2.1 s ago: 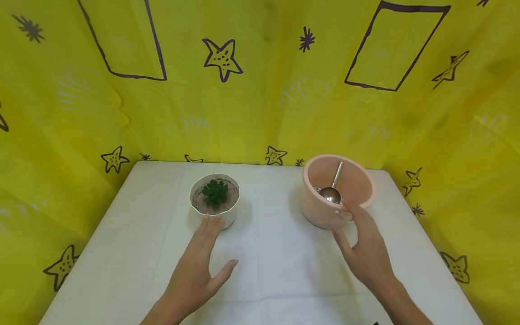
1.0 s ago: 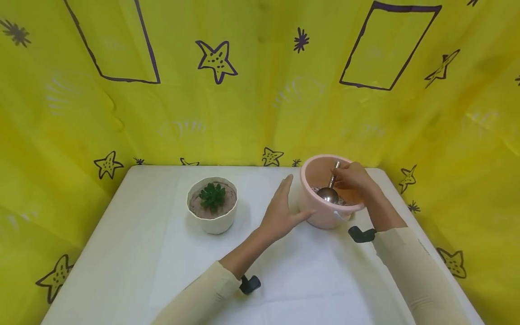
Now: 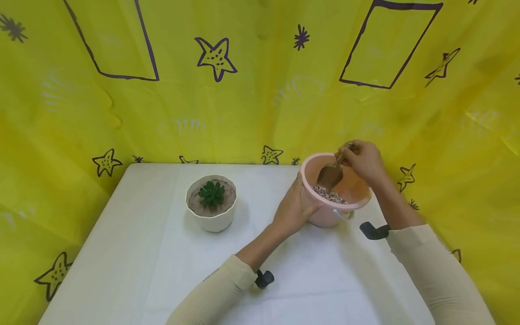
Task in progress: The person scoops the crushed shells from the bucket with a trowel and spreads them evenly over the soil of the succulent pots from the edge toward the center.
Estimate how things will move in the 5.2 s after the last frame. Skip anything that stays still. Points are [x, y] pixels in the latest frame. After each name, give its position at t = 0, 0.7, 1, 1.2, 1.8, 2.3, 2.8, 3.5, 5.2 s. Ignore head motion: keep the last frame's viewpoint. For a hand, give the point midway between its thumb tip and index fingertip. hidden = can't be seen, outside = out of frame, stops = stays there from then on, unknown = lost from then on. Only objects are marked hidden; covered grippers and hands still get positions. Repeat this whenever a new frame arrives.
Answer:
metal scoop trowel: [331, 173] [330, 175] [330, 177] [329, 179] [329, 179] [331, 179] [331, 183] [330, 186] [327, 190]
right hand: [344, 151] [335, 161] [335, 164] [335, 165] [338, 162] [341, 161] [343, 165] [342, 167] [335, 176]

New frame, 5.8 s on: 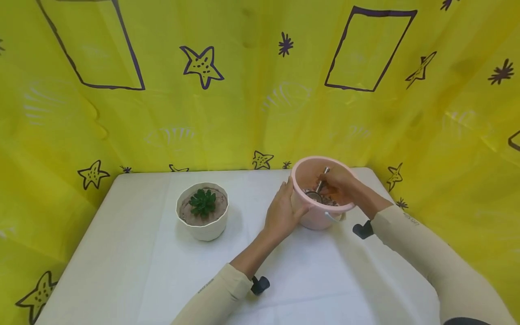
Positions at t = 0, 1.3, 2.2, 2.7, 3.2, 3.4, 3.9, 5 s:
metal scoop trowel: [316, 193] [316, 190] [318, 187] [319, 183] [320, 179] [319, 178] [321, 176] [334, 167]
right hand: [323, 180] [327, 174] [332, 168] [337, 164] [340, 162] [340, 162] [346, 161] [362, 159]

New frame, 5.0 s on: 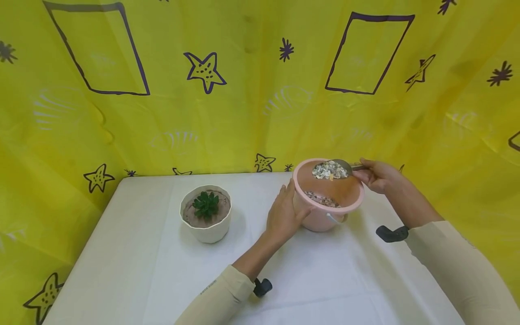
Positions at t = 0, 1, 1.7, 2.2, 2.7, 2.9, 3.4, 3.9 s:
metal scoop trowel: [336, 169] [314, 161] [288, 164] [274, 168] [256, 172] [252, 174] [247, 175] [242, 182]
left hand: [306, 193] [298, 198] [284, 205] [261, 203] [220, 201] [209, 203] [204, 213] unknown
right hand: [363, 161] [342, 149] [315, 151] [298, 153] [282, 155] [278, 155] [272, 156] [267, 161]

